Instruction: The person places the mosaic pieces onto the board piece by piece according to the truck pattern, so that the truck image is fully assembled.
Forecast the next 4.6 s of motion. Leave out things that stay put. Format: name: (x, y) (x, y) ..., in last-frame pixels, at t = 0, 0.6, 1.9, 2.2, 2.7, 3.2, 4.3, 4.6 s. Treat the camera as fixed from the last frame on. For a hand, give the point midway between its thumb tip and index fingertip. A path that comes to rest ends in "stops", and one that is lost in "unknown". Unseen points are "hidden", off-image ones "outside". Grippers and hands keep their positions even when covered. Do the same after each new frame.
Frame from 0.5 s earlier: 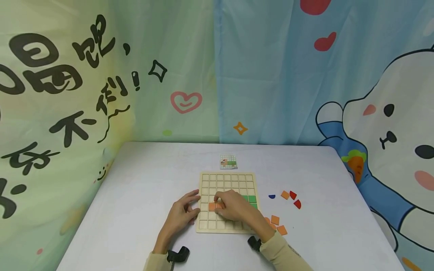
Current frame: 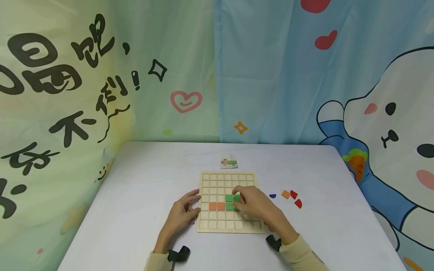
orange square tile: (286, 194) hidden (286, 194) (286, 195) (277, 192) (257, 193) (213, 205) (208, 205)
right hand: (237, 198) (276, 192) (291, 196) (291, 196) (283, 193) (263, 193) (221, 203) (216, 203)

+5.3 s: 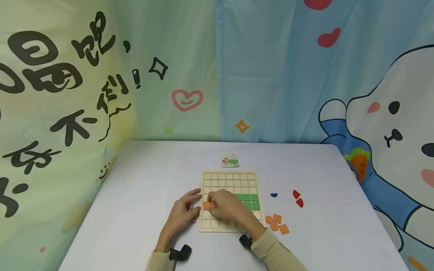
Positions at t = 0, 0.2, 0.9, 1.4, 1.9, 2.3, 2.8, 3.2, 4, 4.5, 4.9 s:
orange square tile: (277, 218) (277, 218) (277, 218) (277, 218) (277, 218) (277, 218) (278, 218) (278, 215) (276, 213) (262, 208) (247, 205)
right hand: (215, 203) (215, 203) (216, 202) (233, 198) (262, 200) (276, 211) (281, 217) (283, 217) (280, 214) (267, 208) (253, 204)

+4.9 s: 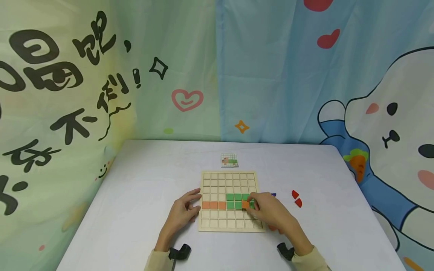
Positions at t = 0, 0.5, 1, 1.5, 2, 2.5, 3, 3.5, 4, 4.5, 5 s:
orange square tile: (245, 205) (230, 199) (223, 198) stops
right hand: (251, 204) (235, 198) (230, 196) (229, 196) (228, 195) (233, 194) (253, 195) (269, 207) (283, 222) (287, 227) (287, 227)

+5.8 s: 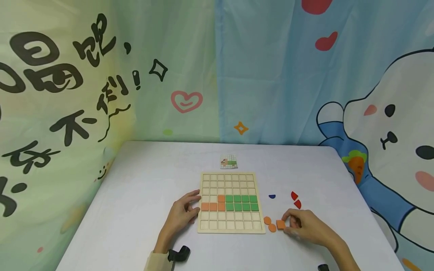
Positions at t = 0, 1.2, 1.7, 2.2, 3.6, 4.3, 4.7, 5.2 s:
orange square tile: (281, 224) (255, 206) (247, 201) (238, 198) (222, 190) stops
right hand: (285, 224) (262, 205) (254, 201) (244, 197) (228, 189) stops

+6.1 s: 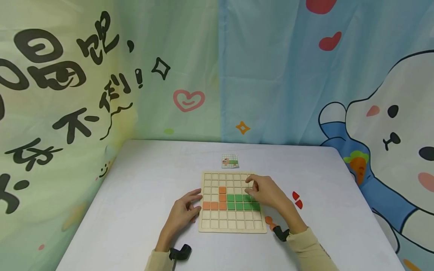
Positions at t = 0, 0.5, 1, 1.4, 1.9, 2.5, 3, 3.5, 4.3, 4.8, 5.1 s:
red quarter-circle tile: (296, 196) (296, 196) (296, 196) (296, 196) (296, 196) (295, 197) (295, 195) (291, 190) (271, 186) (254, 187) (245, 188)
right hand: (250, 185) (268, 188) (289, 190) (301, 192) (300, 193) (299, 195) (300, 195) (296, 191) (277, 187) (260, 188) (251, 188)

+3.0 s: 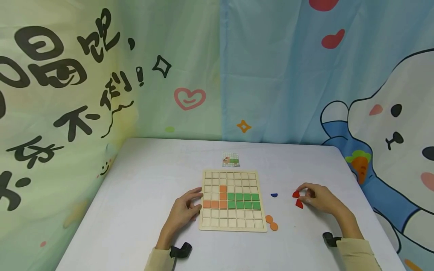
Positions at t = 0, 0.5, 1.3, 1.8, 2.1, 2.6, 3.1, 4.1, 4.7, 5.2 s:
red quarter-circle tile: (296, 194) (292, 189) (272, 185) (255, 186) (246, 186) (231, 187) (222, 188) (217, 189) stops
right hand: (301, 194) (297, 190) (278, 186) (261, 187) (251, 187) (237, 187) (228, 187) stops

